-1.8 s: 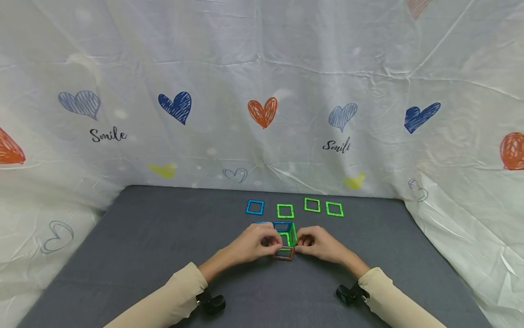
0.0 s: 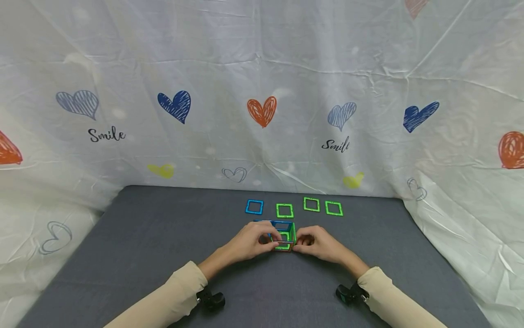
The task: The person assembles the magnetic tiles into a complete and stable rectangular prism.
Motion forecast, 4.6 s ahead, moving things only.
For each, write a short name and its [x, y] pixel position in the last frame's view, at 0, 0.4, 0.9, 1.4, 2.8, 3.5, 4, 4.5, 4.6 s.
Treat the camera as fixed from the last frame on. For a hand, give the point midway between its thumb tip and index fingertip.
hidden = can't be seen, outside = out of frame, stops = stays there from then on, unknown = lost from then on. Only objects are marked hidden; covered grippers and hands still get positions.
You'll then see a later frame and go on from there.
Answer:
left hand: [278, 244] [278, 243] [278, 243] [278, 244] [257, 241] [229, 236] [234, 224] [241, 212] [243, 211]

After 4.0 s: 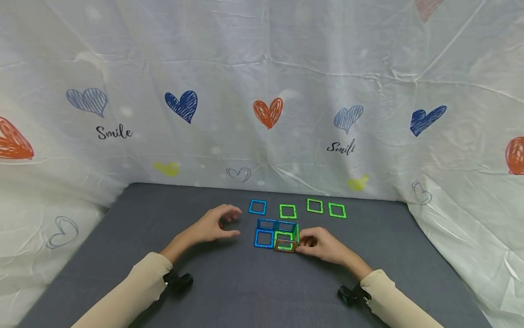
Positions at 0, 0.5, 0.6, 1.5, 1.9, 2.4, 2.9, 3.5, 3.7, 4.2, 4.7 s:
blue square magnetic tile: [258, 207] [258, 207] [258, 207] [258, 207] [257, 207] [254, 209] [242, 211] [235, 215] [235, 220] [236, 224] [238, 232]
left hand: [238, 224] [245, 212] [246, 211] [255, 211] [255, 214] [250, 214] [238, 214] [231, 216] [230, 218] [231, 221] [235, 229]

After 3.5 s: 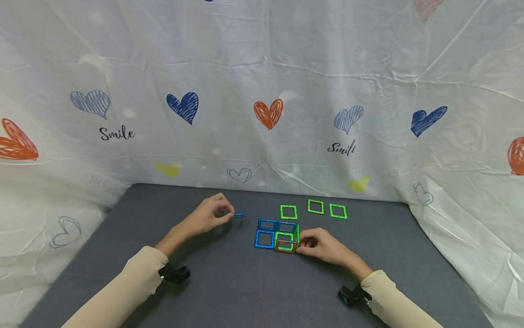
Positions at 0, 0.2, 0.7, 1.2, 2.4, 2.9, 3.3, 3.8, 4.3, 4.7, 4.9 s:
blue square magnetic tile: [236, 215] [235, 220] [237, 224] [239, 233] [251, 243] [259, 247] [263, 246] stops
left hand: [231, 216] [230, 218] [231, 221] [235, 229] [248, 239] [257, 240] stops

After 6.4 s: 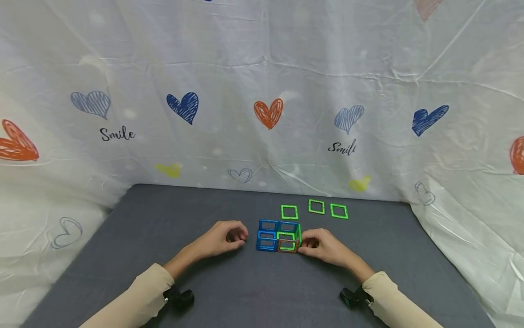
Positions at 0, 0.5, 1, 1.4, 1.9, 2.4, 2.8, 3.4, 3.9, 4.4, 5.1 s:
green square magnetic tile: [289, 211] [289, 211] [289, 211] [289, 211] [289, 212] [286, 210] [284, 207] [278, 207] [263, 196] [245, 204] [240, 214]
left hand: [244, 240] [251, 215] [274, 210] [284, 214] [284, 219] [280, 216] [276, 212] [269, 211] [255, 203] [237, 210] [231, 217]

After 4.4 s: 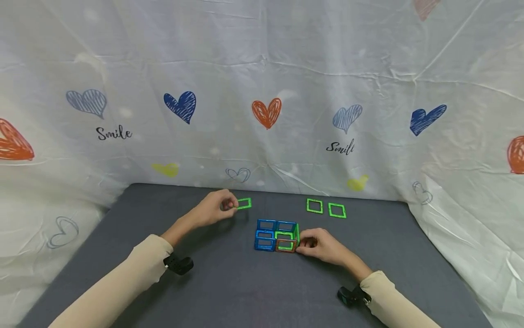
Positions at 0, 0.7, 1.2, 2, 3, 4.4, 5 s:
green square magnetic tile: [243, 204] [238, 214] [239, 220] [242, 226] [249, 231] [253, 233] [254, 234]
left hand: [235, 210] [229, 217] [230, 219] [235, 227] [243, 231] [252, 235] [254, 236]

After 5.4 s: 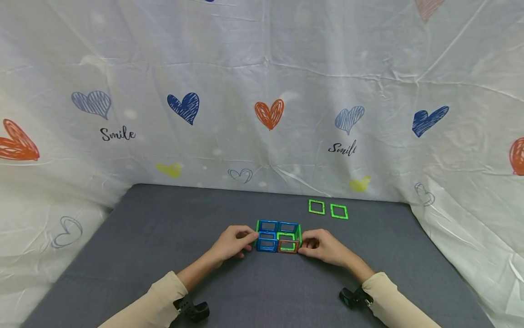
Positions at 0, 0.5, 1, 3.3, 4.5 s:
right hand: [296, 250] [296, 250] [296, 250] [337, 217] [343, 220]

